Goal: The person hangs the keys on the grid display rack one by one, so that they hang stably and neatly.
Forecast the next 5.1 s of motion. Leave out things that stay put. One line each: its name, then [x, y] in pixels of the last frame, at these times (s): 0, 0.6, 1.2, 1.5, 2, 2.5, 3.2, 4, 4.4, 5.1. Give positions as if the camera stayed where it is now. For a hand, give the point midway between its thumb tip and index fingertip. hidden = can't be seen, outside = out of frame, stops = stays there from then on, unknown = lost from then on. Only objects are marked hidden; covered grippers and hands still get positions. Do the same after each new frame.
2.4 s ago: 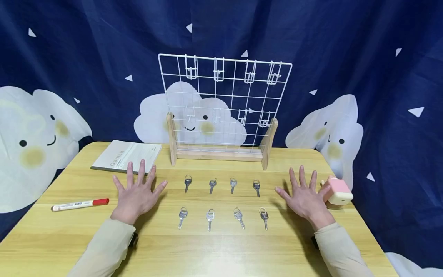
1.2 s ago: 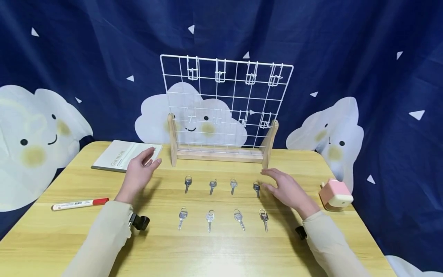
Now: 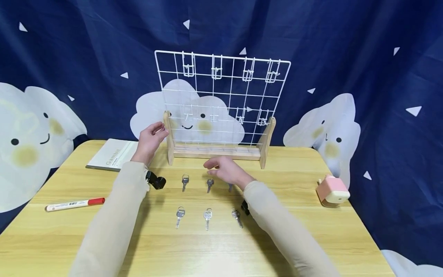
metal key with ring: [185, 182] [185, 182] [185, 183] [185, 183] [186, 184] [188, 177] [189, 163] [190, 137] [187, 124] [184, 93]
right hand: [204, 170] [188, 172] [182, 176] [183, 178] [184, 177] [187, 171] [187, 156] [188, 128] [186, 113] [183, 80]

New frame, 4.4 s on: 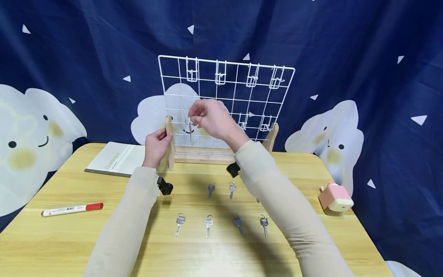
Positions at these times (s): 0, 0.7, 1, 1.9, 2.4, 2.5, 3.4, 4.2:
metal key with ring: [190, 129] [187, 98] [189, 88] stops
right hand: [189, 118] [187, 85] [192, 73] [196, 78] [193, 112] [195, 121] [215, 174] [214, 185]

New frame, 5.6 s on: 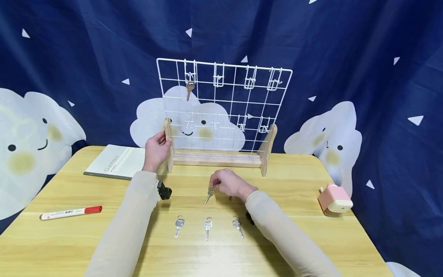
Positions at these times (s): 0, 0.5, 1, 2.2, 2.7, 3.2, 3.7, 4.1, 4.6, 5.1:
metal key with ring: [209, 195] [209, 193] [209, 189] [217, 170] [215, 164] [218, 155] [220, 143] [221, 136] [223, 125] [223, 114]
right hand: [211, 189] [209, 186] [208, 183] [214, 166] [215, 158] [218, 149] [219, 136] [221, 127] [224, 114] [225, 104]

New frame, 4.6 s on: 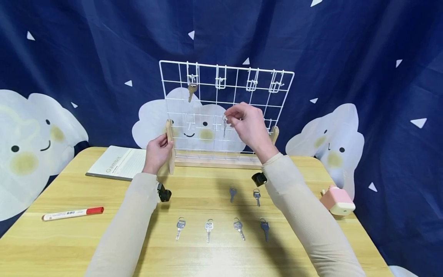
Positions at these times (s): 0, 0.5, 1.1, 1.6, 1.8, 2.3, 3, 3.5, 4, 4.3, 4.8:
metal key with ring: [225, 126] [225, 116] [219, 93] stops
right hand: [226, 116] [227, 106] [223, 82] [224, 80] [224, 81] [227, 114] [231, 156] [233, 171] [233, 180] [233, 184] [232, 187]

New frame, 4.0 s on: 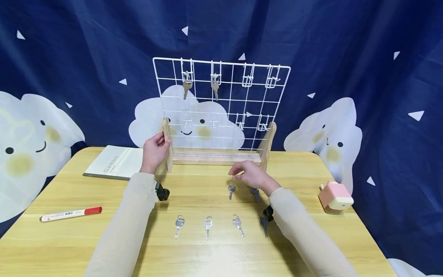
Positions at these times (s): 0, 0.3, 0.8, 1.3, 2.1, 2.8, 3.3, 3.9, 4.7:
metal key with ring: [231, 190] [231, 190] [231, 191] [232, 191] [234, 185] [239, 180] [240, 172] [241, 154] [242, 133]
right hand: [231, 177] [231, 181] [230, 184] [230, 185] [237, 179] [240, 175] [241, 166] [242, 147] [245, 123]

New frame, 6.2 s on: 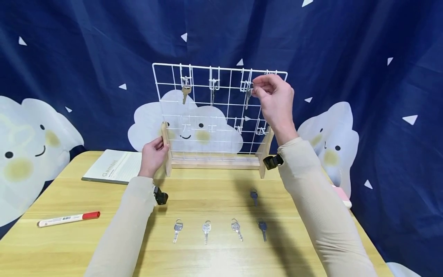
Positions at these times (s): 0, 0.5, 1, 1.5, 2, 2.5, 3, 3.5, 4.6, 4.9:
right hand: [254, 83] [255, 83] [251, 97] [252, 132] [254, 164] [255, 187] [254, 193] [251, 193] [255, 192] [256, 192]

